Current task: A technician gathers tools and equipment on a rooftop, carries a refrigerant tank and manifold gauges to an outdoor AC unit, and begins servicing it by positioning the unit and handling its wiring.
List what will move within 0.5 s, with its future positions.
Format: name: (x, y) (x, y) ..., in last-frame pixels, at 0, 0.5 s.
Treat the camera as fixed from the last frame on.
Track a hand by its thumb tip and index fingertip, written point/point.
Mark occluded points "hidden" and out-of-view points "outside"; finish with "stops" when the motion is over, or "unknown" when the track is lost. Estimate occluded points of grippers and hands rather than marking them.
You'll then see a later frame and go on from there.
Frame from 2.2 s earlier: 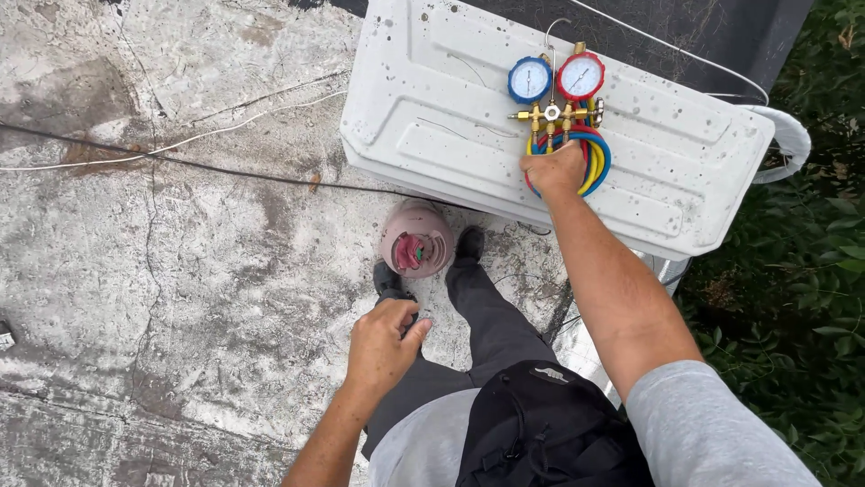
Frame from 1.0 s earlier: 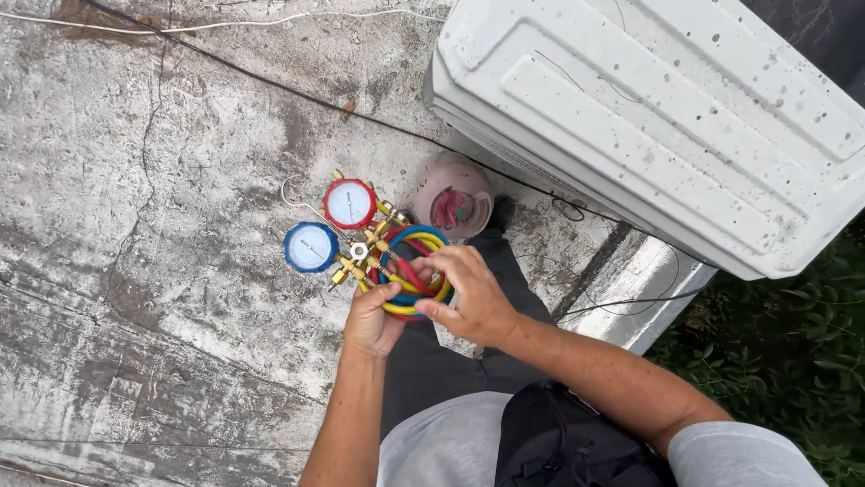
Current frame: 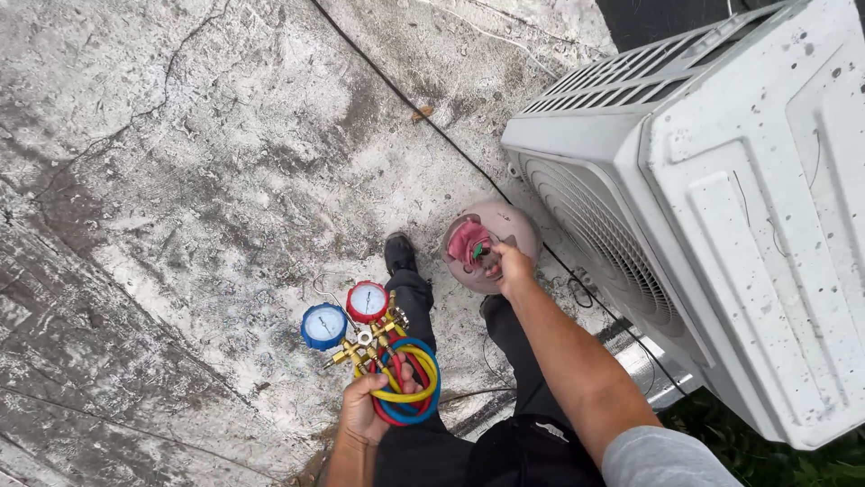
manifold gauge set with coiled hoses: (369, 344) (94, 406)
pink refrigerant tank: (491, 248) (409, 191)
left hand: (387, 380)/(404, 362) (140, 425)/(155, 395)
right hand: (492, 250)/(487, 249) (436, 169)/(454, 185)

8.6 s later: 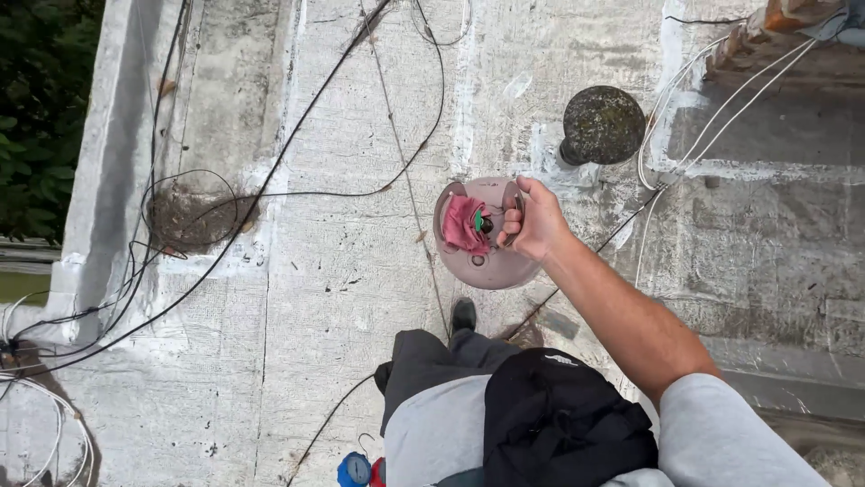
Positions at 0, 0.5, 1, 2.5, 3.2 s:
manifold gauge set with coiled hoses: hidden hidden (357, 45) outside outside
pink refrigerant tank: (489, 233) outside outside outside outside
right hand: (520, 180)/(512, 205) outside outside outside outside

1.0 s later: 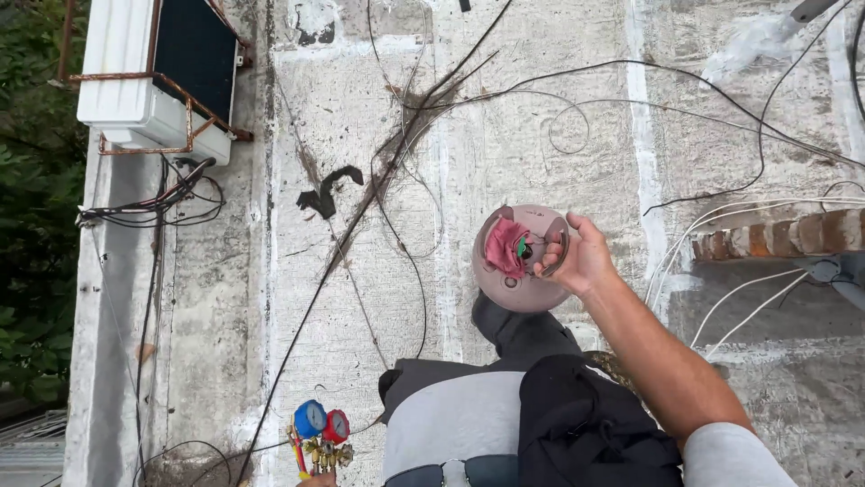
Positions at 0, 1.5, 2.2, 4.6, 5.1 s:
manifold gauge set with coiled hoses: (320, 441) outside outside hidden hidden
pink refrigerant tank: (524, 257) outside outside outside outside
left hand: (341, 484)/outside outside outside unknown
right hand: (565, 215)/(554, 233) outside outside outside outside

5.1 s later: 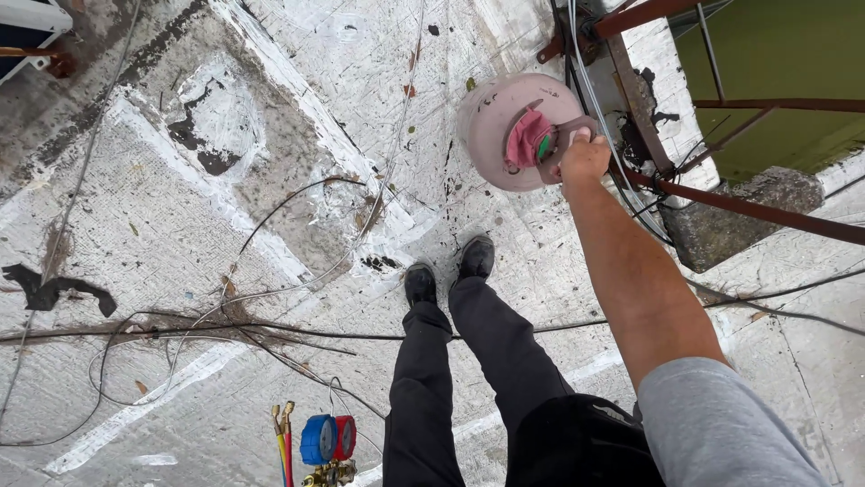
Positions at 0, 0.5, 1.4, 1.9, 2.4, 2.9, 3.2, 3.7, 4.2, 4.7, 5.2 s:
manifold gauge set with coiled hoses: hidden (334, 425) (421, 288) (451, 293) (492, 344) (588, 434) (669, 481) outside (670, 463) (547, 184) (526, 147)
pink refrigerant tank: (527, 133) (521, 126) (513, 113) stops
right hand: (585, 130)/(580, 143) (570, 133)/(565, 143) (406, 340)/(408, 287) (449, 346)/(448, 293) (490, 423)/(496, 362) outside/(614, 471) outside outside outside (541, 233)/(582, 179) (521, 185)/(551, 144)

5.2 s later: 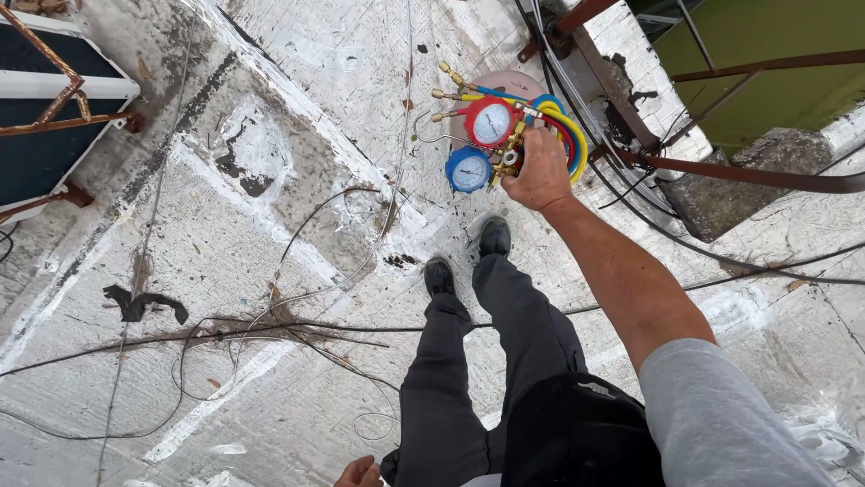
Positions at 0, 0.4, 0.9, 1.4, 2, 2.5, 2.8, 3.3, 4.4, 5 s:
left hand: (374, 465)/(373, 458) (379, 460)/(378, 454) (386, 461)/(385, 454) (388, 459)/(388, 453) (395, 453)/(393, 446) (403, 453)/(405, 451) (427, 463)/(417, 462) (413, 459)/(417, 452) outside outside
right hand: (503, 177)/(524, 139) (495, 171)/(517, 137) (497, 171)/(511, 134) (492, 157)/(522, 106) (493, 158)/(527, 106) (499, 191)/(528, 140) (509, 281)/(513, 240) (582, 380)/(615, 374) (410, 433)/(415, 417) (159, 447)/(202, 402)

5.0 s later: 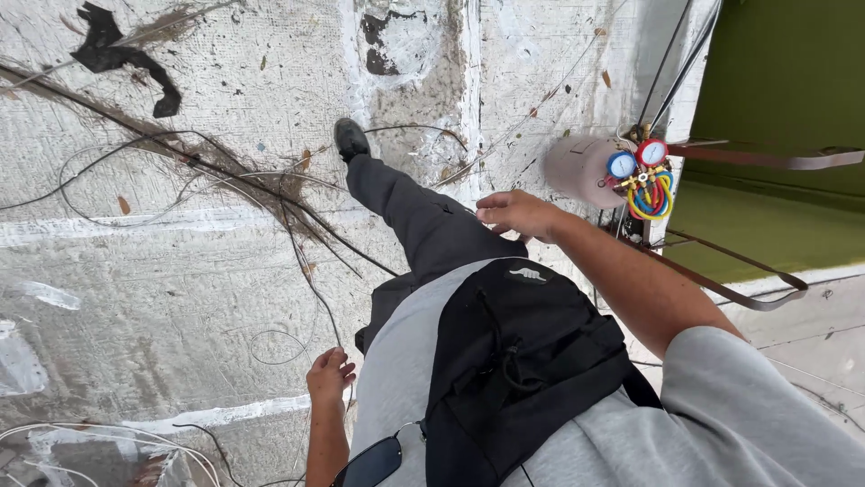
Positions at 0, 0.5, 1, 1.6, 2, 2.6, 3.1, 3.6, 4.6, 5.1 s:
left hand: (340, 350)/(340, 350) (195, 300)/(203, 301) (76, 274)/(96, 272) outside outside outside outside outside outside outside
right hand: (476, 216)/(476, 207) (440, 151)/(416, 139) (297, 98)/(274, 85) outside outside outside outside outside outside outside

